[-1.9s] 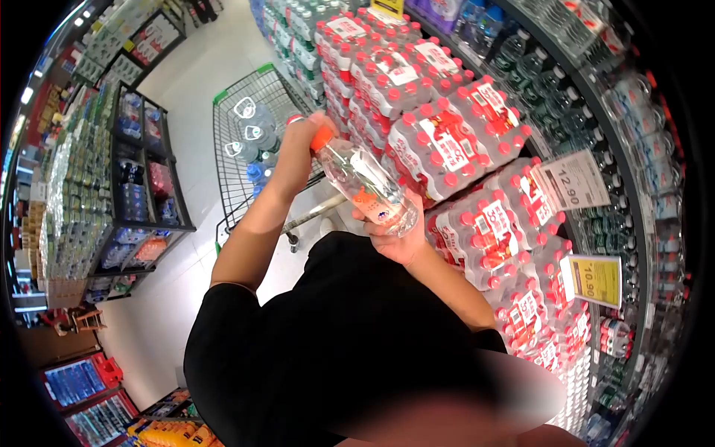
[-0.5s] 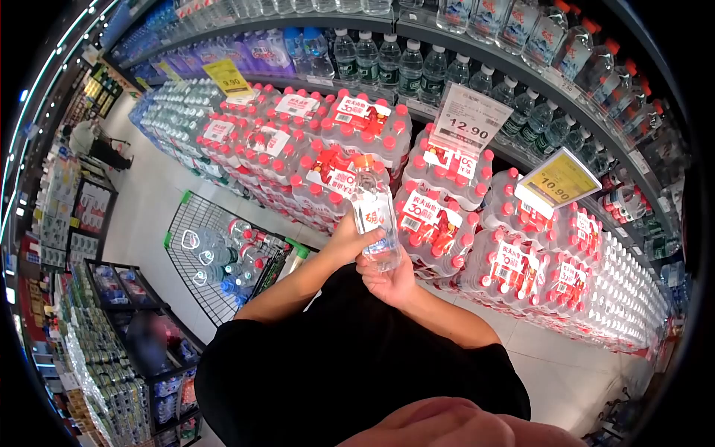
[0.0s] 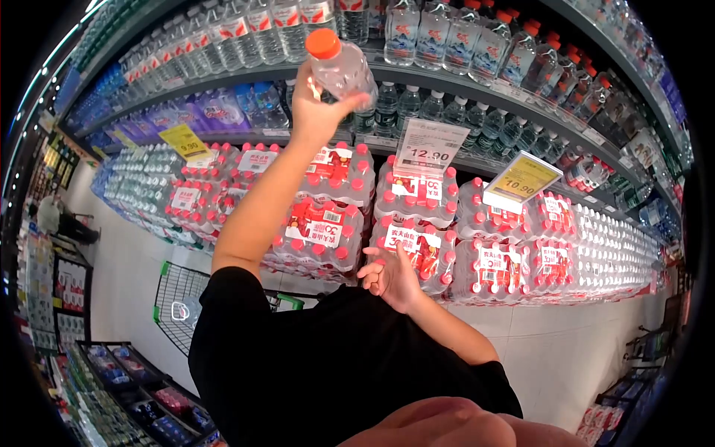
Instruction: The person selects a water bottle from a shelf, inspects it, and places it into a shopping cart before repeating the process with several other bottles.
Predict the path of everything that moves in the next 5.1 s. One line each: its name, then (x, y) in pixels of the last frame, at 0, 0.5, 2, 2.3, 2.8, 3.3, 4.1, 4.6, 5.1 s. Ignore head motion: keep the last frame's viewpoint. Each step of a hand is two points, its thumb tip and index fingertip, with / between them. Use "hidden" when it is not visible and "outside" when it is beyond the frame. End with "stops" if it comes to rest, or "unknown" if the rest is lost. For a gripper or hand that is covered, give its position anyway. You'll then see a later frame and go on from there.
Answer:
clear water bottle with orange cap: (342, 74) (363, 15) (368, 25) (368, 25) (368, 25) (368, 25) hidden hidden hidden
left hand: (365, 99)/(330, 56) (378, 25)/(355, 7) (490, 349)/(496, 342) (461, 353)/(464, 347) (385, 395)/(388, 389) (310, 421)/(314, 416) (289, 426)/(291, 422) (287, 426)/(289, 424) (283, 430)/(286, 426)
right hand: (402, 241)/(366, 253) (431, 258)/(402, 262) (355, 317)/(349, 328) (328, 362)/(328, 368) (266, 399)/(271, 399) (249, 421)/(252, 419) (231, 432)/(235, 431) (232, 429)/(237, 428) (228, 434)/(233, 434)

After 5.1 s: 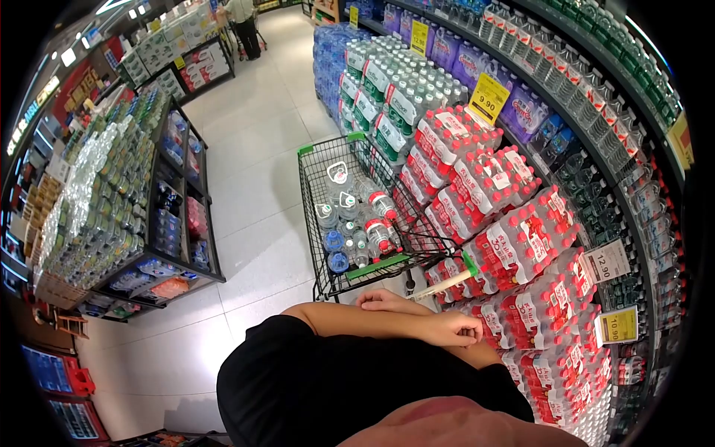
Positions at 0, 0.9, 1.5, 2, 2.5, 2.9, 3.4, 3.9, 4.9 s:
left hand: (474, 343)/(475, 342) (472, 337)/(474, 336) (413, 276)/(411, 268) (373, 249)/(375, 246) (460, 383)/(466, 377) (446, 388)/(453, 378) (425, 396)/(435, 381) (446, 379)/(437, 375) (479, 373)/(458, 364)
right hand: (363, 309)/(360, 313) (364, 306)/(353, 308) (435, 329)/(441, 328) (433, 365)/(440, 366) (432, 353)/(436, 352) (437, 359)/(440, 358) (431, 357)/(434, 343) (429, 355)/(434, 355) (429, 357)/(432, 345)

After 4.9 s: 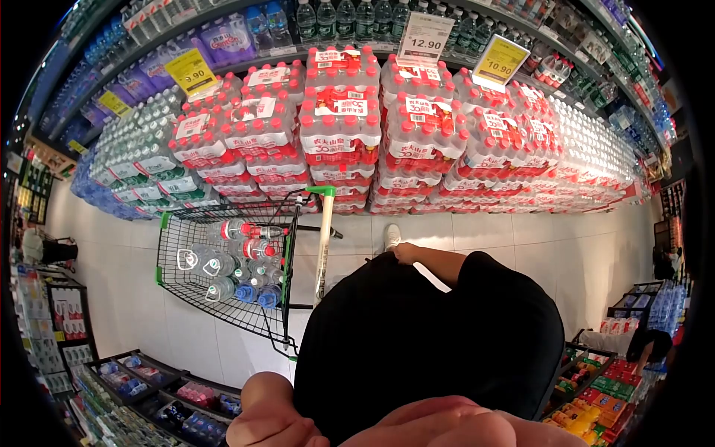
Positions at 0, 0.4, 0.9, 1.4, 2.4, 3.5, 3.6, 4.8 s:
left hand: (333, 439)/(318, 430) (325, 436)/(321, 439) (330, 442)/outside (299, 425)/(294, 435) outside (258, 310)/(267, 317) (261, 311)/(268, 317) (273, 312)/(281, 313)

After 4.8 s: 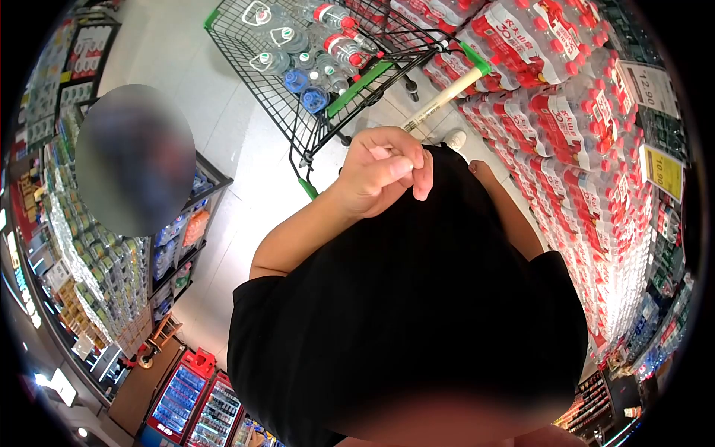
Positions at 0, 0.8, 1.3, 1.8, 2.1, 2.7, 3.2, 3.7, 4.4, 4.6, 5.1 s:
wire shopping cart with green trim: (317, 63) (317, 63) (317, 63) (317, 63) (317, 63) (317, 63) (313, 44) (305, 44) (326, 55) (338, 58) (387, 65)
left hand: (405, 158)/(411, 167) (432, 166)/(451, 154) (431, 150)/(429, 135) (534, 128)/(530, 105) (572, 124)/(561, 103) (494, 98)/(484, 89) (348, 96)/(348, 101) (357, 115)/(355, 111) (390, 181)/(377, 190) (394, 190)/(384, 194) (437, 168)/(427, 169)
right hand: (468, 174)/(472, 173) (468, 173)/(472, 173) (470, 175)/(474, 173) (495, 167)/(499, 166) (505, 158)/(505, 159) (519, 142)/(521, 140) (493, 142)/(498, 140) (469, 154)/(473, 155) (479, 140)/(481, 138) (491, 151)/(492, 148) (508, 168)/(511, 165)

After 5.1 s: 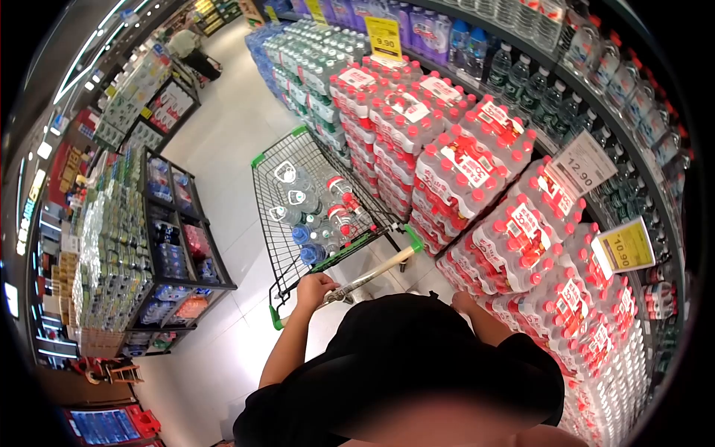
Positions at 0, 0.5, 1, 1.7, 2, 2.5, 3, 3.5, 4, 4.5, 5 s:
wire shopping cart with green trim: (315, 212) (327, 214) (327, 214) (332, 219) (331, 223) (311, 236) (308, 258) (332, 284) (371, 321) (367, 320) (313, 288)
left hand: (338, 286)/(332, 286) (341, 272)/(340, 271) (345, 263)/(342, 263) (346, 266)/(343, 268) (350, 284)/(349, 289) (360, 301)/(343, 297) (351, 314)/(340, 309) (351, 358)/(345, 357) (392, 407)/(365, 384) (398, 408)/(371, 383) (359, 375)/(329, 348)
right hand: (451, 309)/(456, 306) (464, 328)/(470, 329) (457, 325)/(464, 328) (462, 331)/(466, 331) (460, 329)/(467, 330) (456, 333)/(459, 335) (450, 374)/(447, 369) (455, 362)/(456, 352) (454, 358)/(461, 334) (459, 350)/(458, 333) (424, 310)/(420, 296)

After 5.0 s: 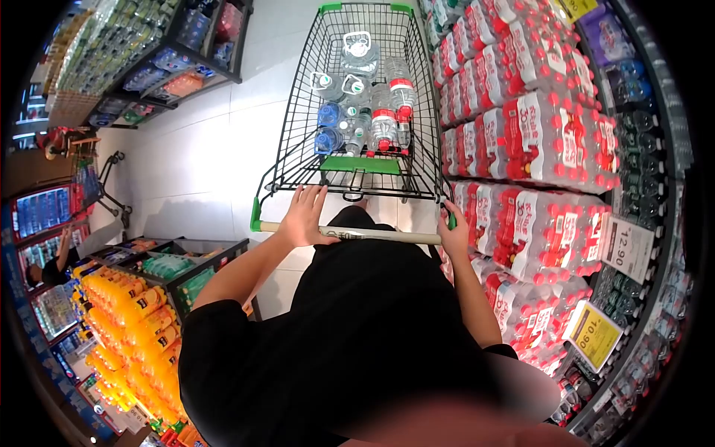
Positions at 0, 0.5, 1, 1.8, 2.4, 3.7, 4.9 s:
wire shopping cart with green trim: (360, 110) (347, 58) (353, 38) (361, 35) (370, 26) (391, 47) (391, 47)
water bottle with dark green label: (365, 115) (365, 115) (365, 115) (369, 39) (389, 0) (674, 293) (590, 322)
left hand: (336, 239)/(324, 188) (340, 145)/(324, 117) (324, 102)/(326, 105) (339, 96)/(335, 101) (331, 98)/(334, 105) (554, 148)/(556, 145) (522, 258)/(515, 257)
right hand: (440, 218)/(447, 202) (455, 140)/(461, 122) (373, 78)/(379, 81) (366, 72)/(369, 81) (406, 57)/(413, 73) (620, 275)/(604, 288) (561, 299)/(560, 288)

